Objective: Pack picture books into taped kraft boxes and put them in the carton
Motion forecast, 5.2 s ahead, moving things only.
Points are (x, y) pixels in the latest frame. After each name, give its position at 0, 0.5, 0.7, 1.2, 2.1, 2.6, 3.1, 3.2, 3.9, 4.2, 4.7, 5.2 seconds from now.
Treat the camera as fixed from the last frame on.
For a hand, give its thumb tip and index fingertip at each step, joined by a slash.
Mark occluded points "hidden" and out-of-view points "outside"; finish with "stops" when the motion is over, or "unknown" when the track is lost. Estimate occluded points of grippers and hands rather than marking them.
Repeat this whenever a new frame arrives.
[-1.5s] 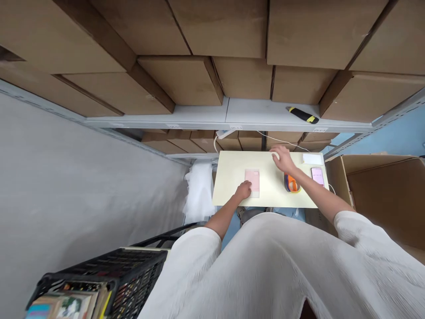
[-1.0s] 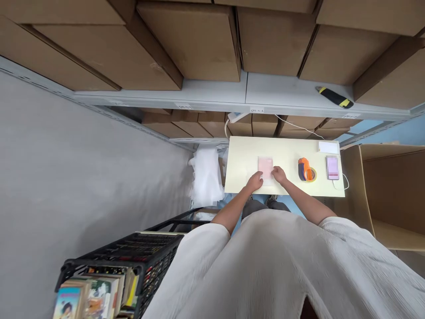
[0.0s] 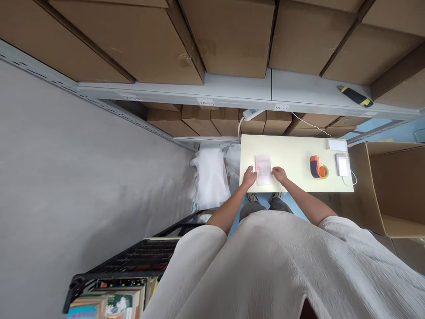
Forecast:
pink picture book in clear wrap: (263, 170) (262, 168) (258, 164) (249, 147) (254, 149) stops
left hand: (256, 173)/(253, 166) (257, 176)/(257, 169) (253, 173)/(255, 167) (249, 164)/(249, 155) (247, 168)/(247, 160) (260, 192)/(256, 182) (250, 243)/(241, 232) (243, 262)/(232, 251) outside outside outside outside
right hand: (272, 172)/(271, 169) (269, 172)/(268, 170) (265, 167)/(265, 165) (255, 152)/(255, 150) (264, 159)/(262, 157) (275, 177)/(273, 176) (258, 218)/(254, 218) (249, 234)/(245, 235) outside outside outside outside

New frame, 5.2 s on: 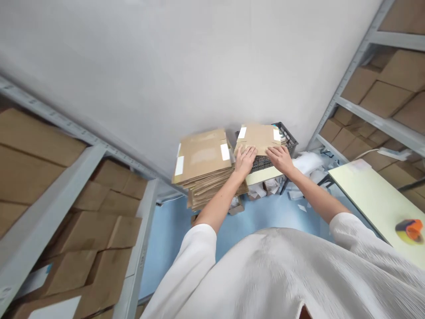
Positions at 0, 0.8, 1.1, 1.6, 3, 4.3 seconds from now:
small kraft box with white labels: (258, 140) (362, 167) (380, 175) (384, 177) (371, 184) (370, 181)
left hand: (252, 157)/(260, 148) (347, 172)/(357, 173) (361, 176)/(372, 180) (360, 178)/(369, 184) (354, 190)/(355, 187) (350, 173)/(354, 174)
right hand: (268, 156)/(263, 151) (365, 182)/(360, 177) (377, 189)/(373, 183) (370, 188)/(368, 188) (383, 195)/(383, 194) (374, 201)/(376, 203)

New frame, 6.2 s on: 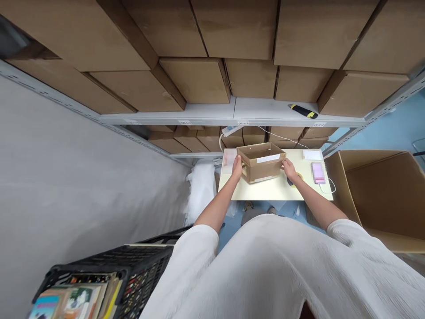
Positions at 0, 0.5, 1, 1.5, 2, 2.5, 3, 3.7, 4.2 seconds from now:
small kraft box with white labels: (262, 163) (261, 168) (260, 171) (260, 171) (261, 172) stops
orange and blue tape dispenser: (292, 179) (292, 179) (292, 179) (292, 179) (292, 179) (292, 179) (292, 179) (294, 176) (290, 165)
left hand: (240, 154)/(241, 154) (246, 162)/(244, 156) (244, 164)/(246, 161) (250, 172)/(249, 162) (250, 170)/(252, 162) (252, 172)/(253, 165) (255, 179)/(258, 174) stops
right hand: (282, 161)/(280, 162) (279, 164)/(279, 166) (277, 165)/(278, 164) (276, 164)/(276, 159) (274, 172)/(274, 160) (275, 176)/(273, 167) (274, 175)/(273, 168) (288, 182)/(290, 180) (296, 167)/(294, 167)

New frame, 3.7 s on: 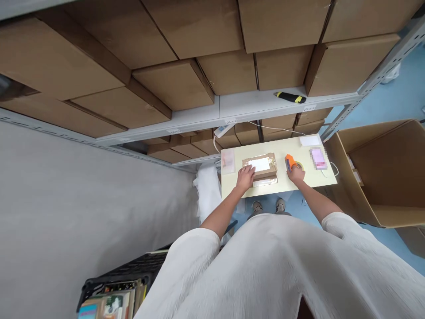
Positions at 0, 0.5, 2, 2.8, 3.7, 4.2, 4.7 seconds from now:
orange and blue tape dispenser: (293, 165) (285, 156) (252, 160) (255, 160) (242, 164) (239, 166) (243, 164)
left hand: (252, 175)/(255, 168) (252, 174)/(256, 168) (250, 173)/(255, 168) (255, 157)/(249, 155) (247, 160)/(236, 156) (237, 166)/(227, 161) unknown
right hand: (288, 171)/(290, 169) (293, 156)/(291, 156) (265, 164)/(273, 154) (268, 164)/(274, 155) (266, 166)/(265, 158) stops

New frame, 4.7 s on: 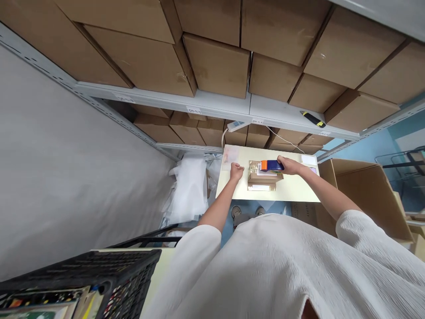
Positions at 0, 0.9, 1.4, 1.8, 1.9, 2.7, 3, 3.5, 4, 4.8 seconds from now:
orange and blue tape dispenser: (272, 166) (272, 166) (271, 168) (274, 168) (284, 168) (294, 172) (289, 172) (289, 172) (295, 178) (298, 173)
right hand: (279, 171)/(279, 164) (279, 172)/(276, 162) (279, 175)/(276, 167) (282, 175)/(279, 167) (290, 175)/(289, 168) (303, 177)/(297, 171) (299, 176)/(293, 169) (295, 179)/(292, 171) (293, 176)/(299, 181) (297, 179)/(297, 174)

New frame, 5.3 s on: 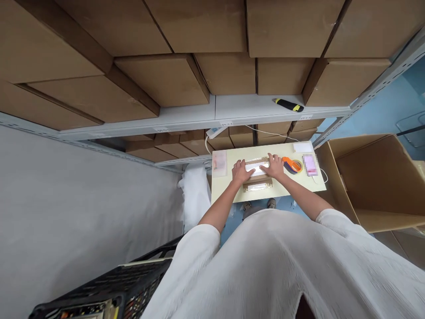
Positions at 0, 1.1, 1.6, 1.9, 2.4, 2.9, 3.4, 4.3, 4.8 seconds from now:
small kraft box with white labels: (257, 173) (251, 156) (253, 164) (253, 162) (253, 163) (251, 161) (251, 164) (254, 162) (254, 162)
left hand: (255, 169)/(245, 160) (241, 166)/(237, 156) unknown
right hand: (262, 165)/(269, 155) (267, 162)/(268, 160) (266, 161)/(269, 157) (269, 155)/(271, 152) (272, 160)/(271, 160) (259, 167)/(253, 166) (260, 176)/(259, 156) (262, 173)/(260, 152) (263, 174)/(261, 151)

